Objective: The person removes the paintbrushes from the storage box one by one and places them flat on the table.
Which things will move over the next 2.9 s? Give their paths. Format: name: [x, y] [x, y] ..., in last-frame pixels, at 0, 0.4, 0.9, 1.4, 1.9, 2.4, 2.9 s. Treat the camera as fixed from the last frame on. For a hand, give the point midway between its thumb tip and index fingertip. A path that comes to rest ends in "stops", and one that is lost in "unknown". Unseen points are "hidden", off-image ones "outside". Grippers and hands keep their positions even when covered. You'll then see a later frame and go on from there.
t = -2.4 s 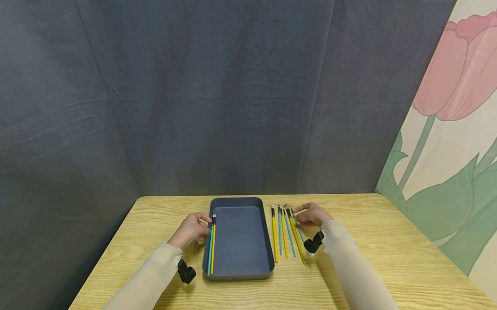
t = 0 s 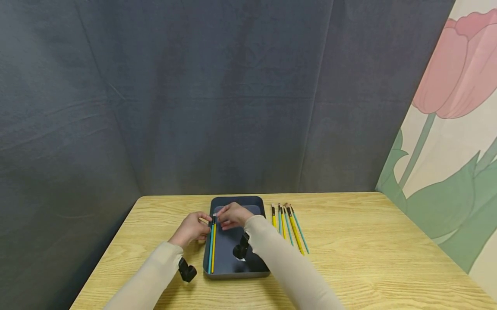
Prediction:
right hand: [222, 219] [221, 226] [221, 227] stops

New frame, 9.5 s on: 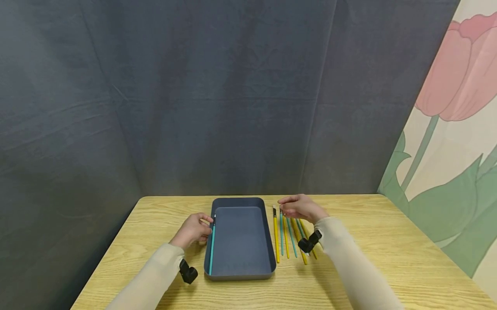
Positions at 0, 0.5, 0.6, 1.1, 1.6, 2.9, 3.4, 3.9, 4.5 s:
thin teal paintbrush: [212, 245] [212, 245] [212, 245] [212, 245] [212, 245] [217, 246] [217, 246] [219, 245] [228, 240]
right hand: [285, 205] [255, 206] [247, 209] [224, 225] [219, 234] [221, 236] [221, 238] [222, 236] [229, 231]

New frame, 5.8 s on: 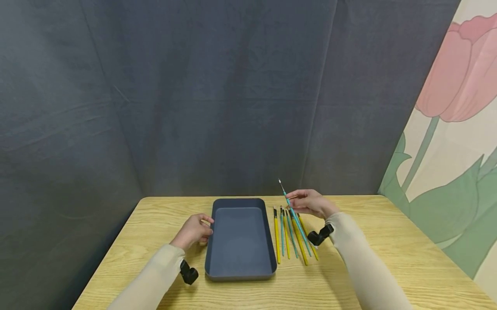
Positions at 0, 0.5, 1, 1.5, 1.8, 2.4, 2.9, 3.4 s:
thin teal paintbrush: [294, 213] [307, 220] [310, 228] stops
right hand: [294, 201] [309, 209] [312, 220] [312, 223] stops

